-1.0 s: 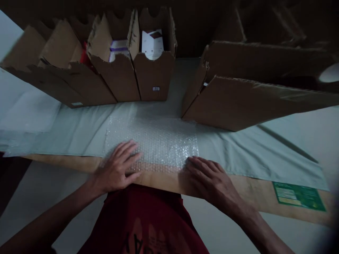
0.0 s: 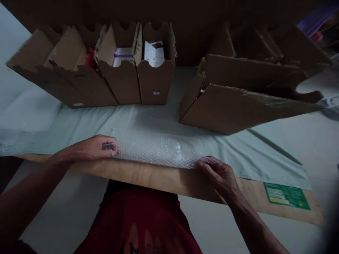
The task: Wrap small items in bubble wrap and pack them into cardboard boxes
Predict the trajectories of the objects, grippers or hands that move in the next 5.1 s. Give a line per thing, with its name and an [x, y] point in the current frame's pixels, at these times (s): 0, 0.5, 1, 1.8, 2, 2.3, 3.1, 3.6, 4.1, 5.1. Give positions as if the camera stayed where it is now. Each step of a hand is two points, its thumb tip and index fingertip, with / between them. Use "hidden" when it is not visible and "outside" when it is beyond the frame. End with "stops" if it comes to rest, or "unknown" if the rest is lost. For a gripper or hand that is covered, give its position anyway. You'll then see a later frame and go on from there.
bubble wrap sheet: [155, 150] [153, 148] [153, 149] [155, 148] [155, 148] [153, 148] [144, 147] [141, 152] [144, 137] [142, 137]
left hand: [116, 153]/[116, 155] [119, 142]/[115, 144] [118, 141]/[116, 139] [148, 171]/[152, 155] [146, 172]/[152, 155] [135, 159]/[142, 154] [129, 130]/[139, 128] [129, 168]/[138, 166] [132, 145]/[129, 131] [134, 158]/[138, 154]
right hand: [198, 160]/[198, 168] [193, 156]/[196, 155] [193, 156]/[197, 150] [178, 158]/[171, 147] [174, 164]/[171, 154] [195, 169]/[185, 162] [138, 191]/[132, 188] [136, 207]/[136, 167] [150, 151]/[150, 134] [147, 151]/[142, 153]

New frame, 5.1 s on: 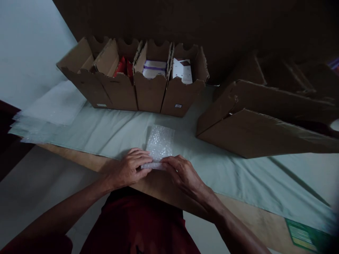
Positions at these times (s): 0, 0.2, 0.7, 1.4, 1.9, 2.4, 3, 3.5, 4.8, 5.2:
bubble wrap sheet: [160, 147] [159, 148] [159, 144] [167, 163] [270, 180] [263, 151] [259, 133] [256, 131] [216, 153] [216, 153]
cardboard file box with snack packets: [268, 121] [268, 121] [268, 121] [268, 121] [282, 128] [277, 130] [277, 128] [280, 126] [207, 142] [205, 146]
left hand: [149, 167]/[154, 164] [149, 156]/[152, 150] [149, 147]/[148, 138] [166, 160]/[159, 138] [252, 127]/[270, 113] [239, 136]/[247, 137] [232, 138]/[245, 138] [233, 136]/[248, 134] [175, 152]/[166, 145] [172, 178]/[163, 152]
right hand: [165, 162]/[159, 164] [164, 162]/[164, 151] [161, 159]/[156, 154] [176, 171]/[175, 150] [285, 184]/[284, 177] unknown

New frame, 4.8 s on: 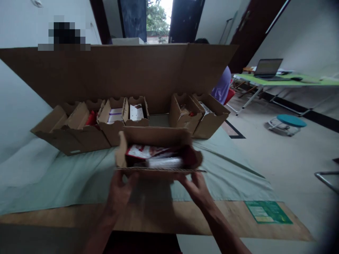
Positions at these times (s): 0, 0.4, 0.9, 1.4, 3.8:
cardboard file box with snack packets: [158, 157] [155, 161] [164, 162] [168, 134] [135, 120]
cardboard file box with white carton: [137, 114] [137, 114] [137, 114] [137, 114] [146, 156]
left hand: [136, 172]/[131, 169] [137, 196]/[128, 175] [151, 190]/[145, 178] [166, 169]/[151, 154] [103, 250]/[114, 233]
right hand: [175, 173]/[172, 163] [178, 162]/[175, 150] [182, 158]/[178, 147] [177, 152]/[176, 141] [163, 182]/[154, 184]

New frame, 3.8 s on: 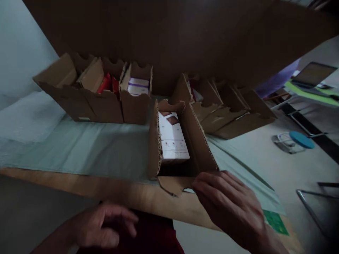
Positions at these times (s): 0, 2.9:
cardboard file box with white carton: [179, 148] [215, 132]
left hand: [119, 231]/[128, 214] [130, 198]/[136, 196]
right hand: [200, 184]/[192, 186] [173, 187]/[169, 181]

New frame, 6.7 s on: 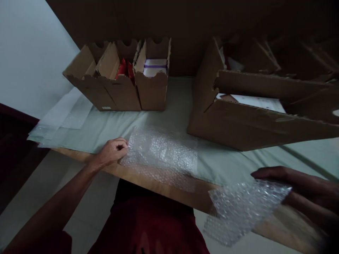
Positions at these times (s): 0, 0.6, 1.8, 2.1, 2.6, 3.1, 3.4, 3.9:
bubble wrap sheet: [160, 157] [146, 152] [156, 160] [158, 159] [159, 158] [159, 155] [161, 154] [164, 161]
bubble wrap sheet: [244, 208] [202, 156] [160, 154] [161, 154] [161, 154] [161, 153] [163, 152] [166, 160]
left hand: [128, 150]/[124, 153] [179, 179]/[181, 176] [136, 145]/[129, 152] [137, 144]/[128, 149] [136, 144]/[129, 149] [134, 144]/[129, 145] [146, 177]/[152, 164] [140, 170]/[141, 175]
right hand: [266, 180]/[251, 173] [216, 148]/[216, 146] [189, 139]/[186, 131] [186, 138]/[184, 131] [190, 141]/[188, 134] [166, 189]/[164, 179] [172, 181]/[166, 179] [176, 194]/[172, 179]

